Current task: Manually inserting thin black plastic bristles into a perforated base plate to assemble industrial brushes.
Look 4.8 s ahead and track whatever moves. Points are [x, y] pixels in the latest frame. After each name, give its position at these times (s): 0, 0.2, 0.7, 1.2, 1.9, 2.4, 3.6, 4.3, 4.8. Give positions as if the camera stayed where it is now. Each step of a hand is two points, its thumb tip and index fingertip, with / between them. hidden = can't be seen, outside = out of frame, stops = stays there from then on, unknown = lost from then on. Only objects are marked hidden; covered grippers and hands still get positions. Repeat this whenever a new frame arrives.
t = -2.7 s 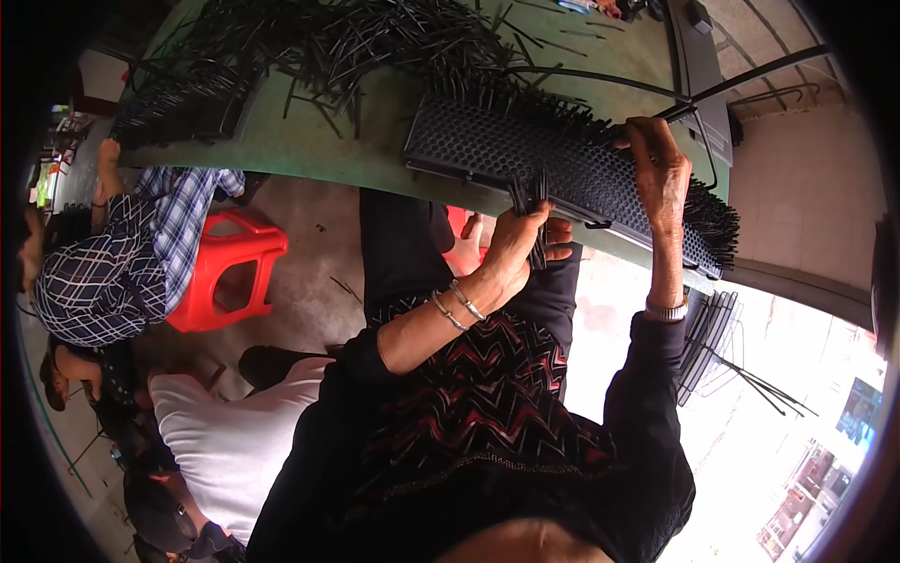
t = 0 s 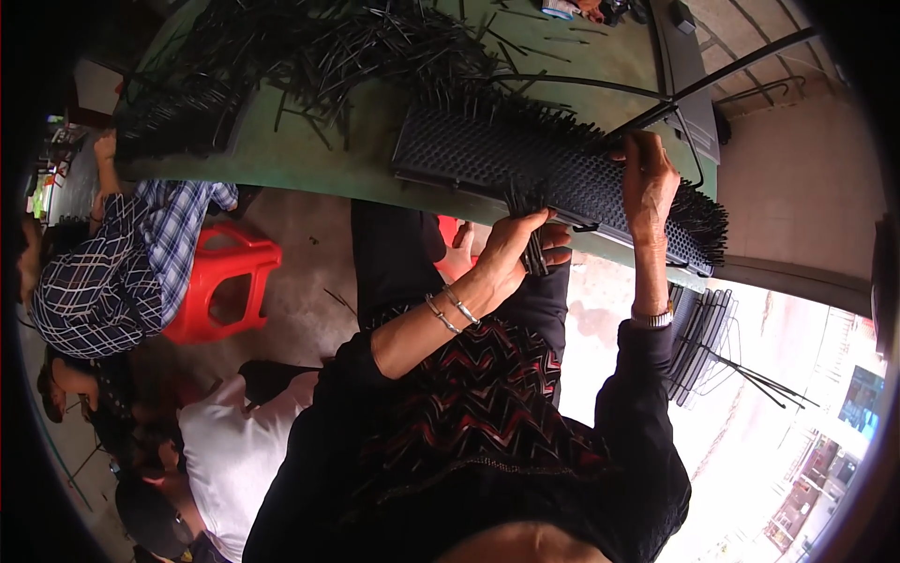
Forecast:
small bundle of black plastic bristles: [530, 229] [531, 228] [533, 218] [535, 216] [535, 217] [540, 217] [551, 215] stops
thin black plastic bristle: hidden hidden hidden hidden hidden hidden hidden [601, 204] [617, 145]
left hand: [544, 208]/[557, 215] [546, 210]/[557, 218] [552, 209]/[560, 223] [556, 210]/[561, 221] [559, 207]/[563, 217] [565, 209]/[571, 218] [577, 214]/[585, 227] [579, 205]/[590, 220] [573, 214]/[583, 225]
right hand: [633, 138]/[631, 133] [627, 138]/[624, 132] [608, 138]/[604, 125] [608, 145]/[608, 132] [605, 137]/[606, 129] [606, 150]/[609, 130] [629, 146]/[629, 137] [629, 184]/[625, 180] [623, 151]/[626, 137]

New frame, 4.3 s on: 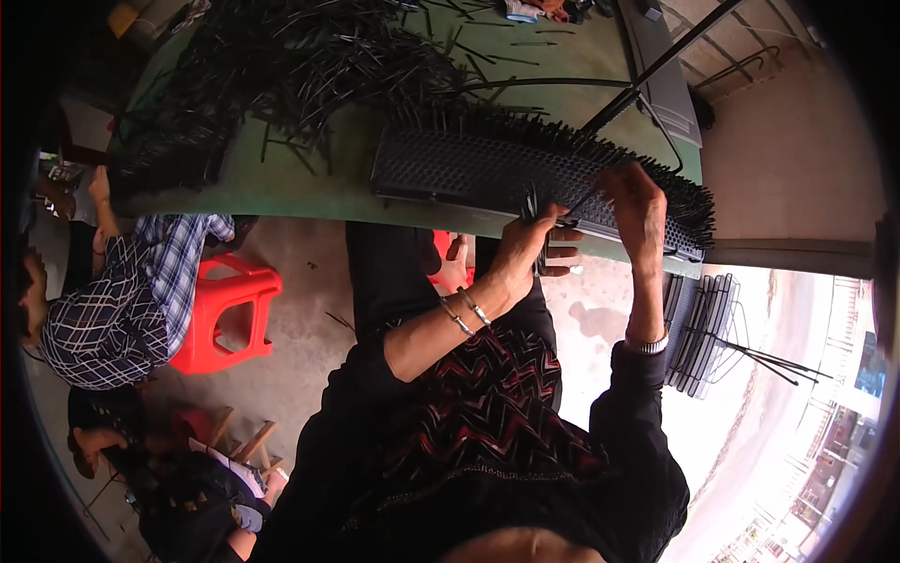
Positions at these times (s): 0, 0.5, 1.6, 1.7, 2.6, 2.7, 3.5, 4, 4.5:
thin black plastic bristle: [581, 201] [590, 140] hidden hidden hidden hidden hidden hidden hidden
thin black plastic bristle: hidden hidden hidden hidden hidden hidden [573, 210] [574, 206] [601, 195]
right hand: [606, 178]/[602, 174] [597, 145]/[599, 131] [630, 146]/[630, 141] [629, 145]/[627, 141] [621, 145]/[616, 136] [621, 148]/[615, 136] [612, 151]/[607, 140] [609, 156]/[611, 137] [633, 174]/[629, 173]

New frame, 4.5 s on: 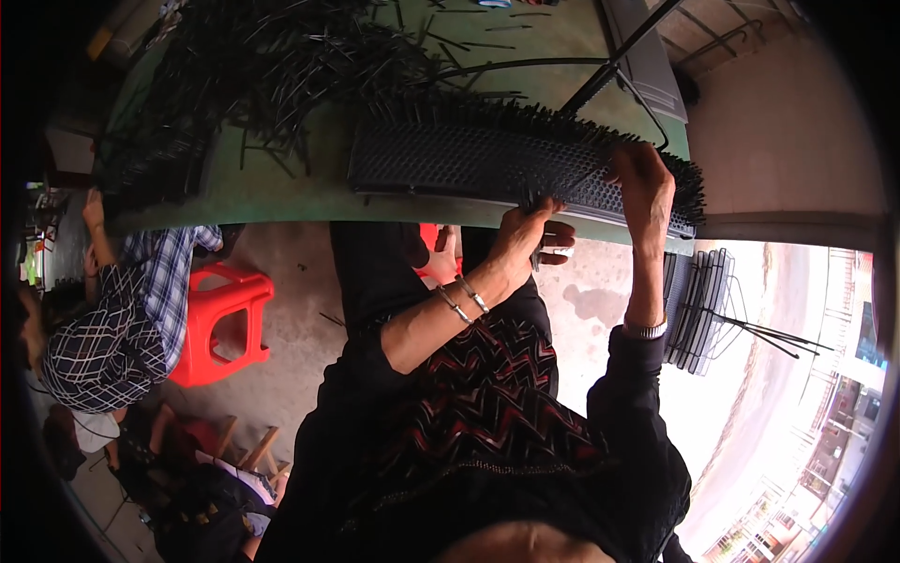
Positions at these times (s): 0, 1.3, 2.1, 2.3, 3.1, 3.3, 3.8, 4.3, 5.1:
small bundle of black plastic bristles: [534, 207] [539, 211] [543, 203] [547, 204] [549, 213] [549, 211] [549, 210] [552, 210] [558, 208]
left hand: [551, 196]/[564, 213] [555, 200]/[562, 217] [573, 201]/[577, 215] [576, 204]/[579, 217] [561, 207]/[571, 220] [558, 206]/[571, 218] [566, 208]/[570, 219] [575, 208]/[578, 217] [578, 207]/[581, 219]
right hand: [617, 153]/[613, 153] [633, 133]/[635, 127] [595, 165]/[592, 156] [589, 180]/[584, 178] [637, 133]/[636, 129] [636, 131]/[634, 127] [620, 139]/[620, 129] [616, 143]/[617, 132] [657, 148]/[657, 147]

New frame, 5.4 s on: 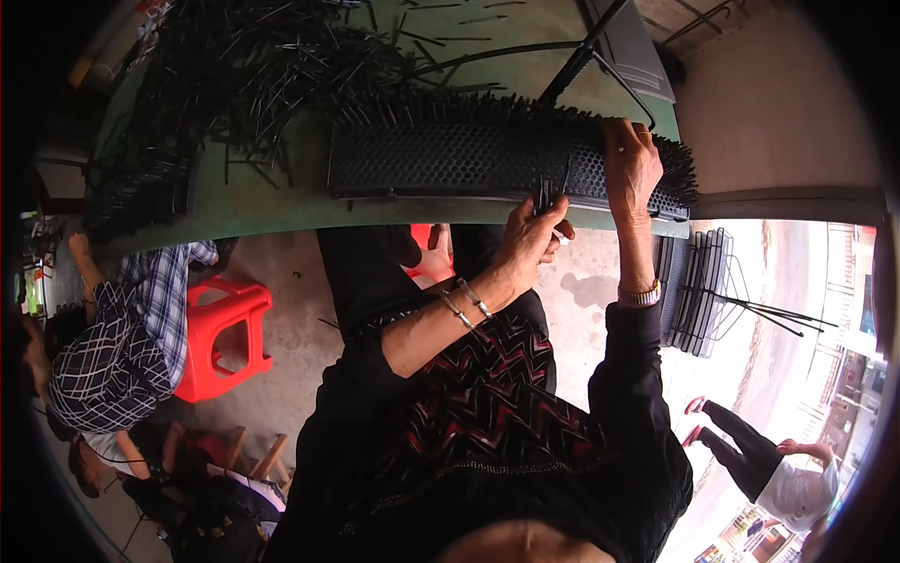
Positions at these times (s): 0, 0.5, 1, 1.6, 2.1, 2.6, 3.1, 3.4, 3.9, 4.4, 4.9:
small bundle of black plastic bristles: [544, 201] [545, 206] [550, 202] [540, 204] [542, 202] [551, 203] [555, 204] [555, 206] [548, 206] [554, 208] [556, 216]
thin black plastic bristle: [565, 180] [590, 188] [616, 130] hidden hidden hidden hidden hidden hidden hidden hidden
thin black plastic bristle: hidden hidden hidden [594, 171] [632, 141] hidden hidden hidden hidden hidden hidden
left hand: [567, 197]/[561, 210] [570, 205]/[572, 217] [568, 201]/[577, 218] [559, 199]/[569, 211] [558, 198]/[566, 215] [564, 204]/[579, 222] [568, 207]/[579, 224] [566, 207]/[579, 221] [560, 205]/[576, 222] [568, 210]/[584, 225] [574, 214]/[586, 227]
right hand: [610, 125]/[613, 124] [616, 159]/[611, 159] [624, 128]/[624, 120] [622, 156]/[617, 155] [643, 135]/[644, 135] [615, 143]/[619, 131] [602, 189]/[595, 190] [655, 157]/[653, 152] [649, 152]/[644, 145] [626, 150]/[633, 134] [598, 197]/[589, 195]

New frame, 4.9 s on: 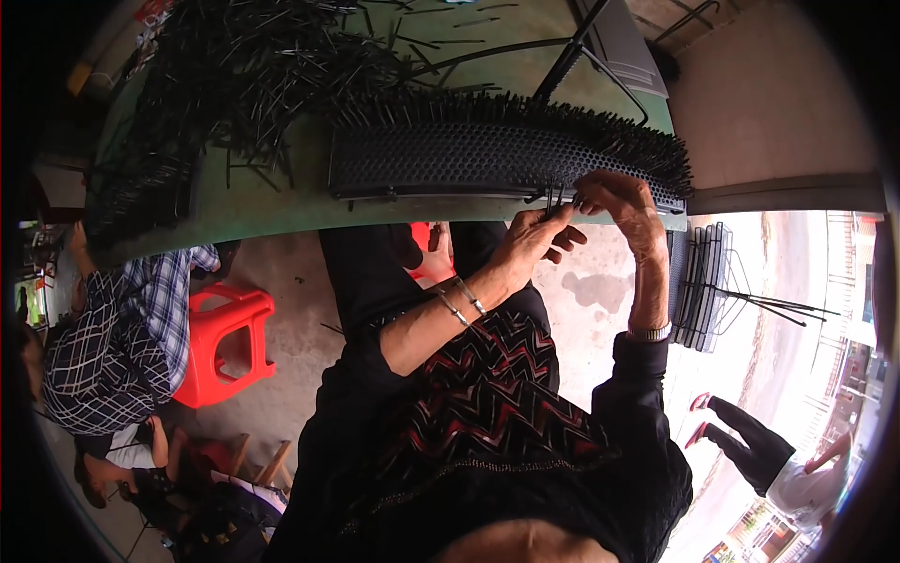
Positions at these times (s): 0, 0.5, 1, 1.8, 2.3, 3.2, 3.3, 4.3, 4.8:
thin black plastic bristle: hidden hidden hidden hidden hidden [607, 184] [605, 178] [619, 145] hidden
left hand: [569, 204]/[582, 217] [558, 194]/[578, 220] [564, 200]/[582, 220] [569, 200]/[589, 217] [569, 201]/[589, 222] [583, 218]/[583, 228] [578, 217]/[580, 226] [517, 234]/[530, 241] [510, 235]/[523, 241]
right hand: [592, 187]/[583, 186] [632, 134]/[631, 128] [628, 135]/[628, 128] [613, 124]/[613, 117] [596, 148]/[617, 112] [630, 176]/[623, 167] [642, 168]/[636, 159] [624, 146]/[622, 138] [615, 145]/[620, 127]

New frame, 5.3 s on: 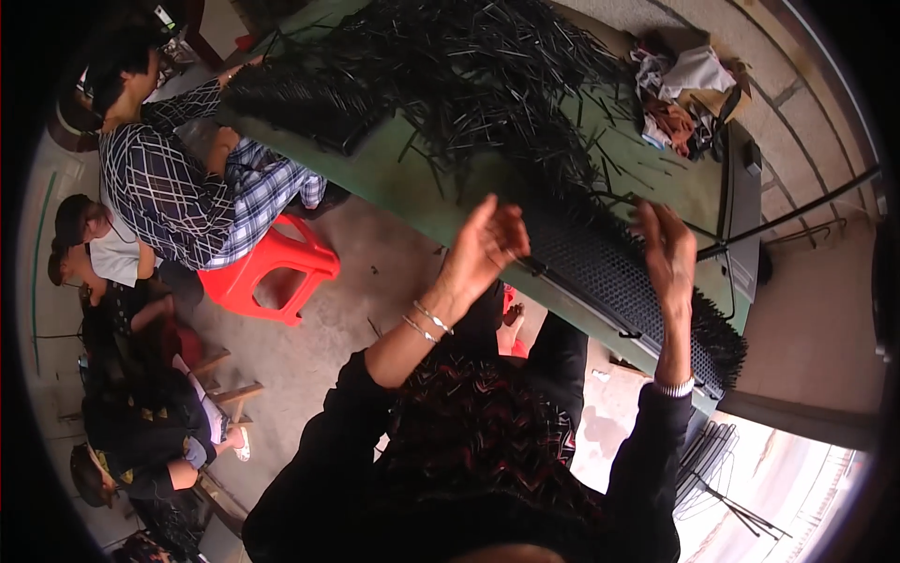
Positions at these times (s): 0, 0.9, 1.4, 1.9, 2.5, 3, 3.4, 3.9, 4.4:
large handful of black plastic bristles: hidden [549, 152] [548, 128] [553, 118] [568, 109] [560, 107] [536, 108] [550, 134] [546, 134]
left hand: [488, 199]/[516, 211] [528, 136]/[534, 140] [538, 117]/[544, 120] [552, 88]/[564, 106] [549, 77]/[553, 86] [535, 72]/[549, 79] [518, 74]/[523, 82] [541, 97]/[553, 104] [531, 101]/[544, 112]
right hand: [646, 208]/[639, 202] [543, 135]/[575, 153] [547, 115]/[561, 122] [554, 125]/[561, 114] [564, 135]/[598, 84] [573, 127]/[586, 130] [632, 121]/[636, 130] [576, 103]/[582, 119] [552, 118]/[568, 123]

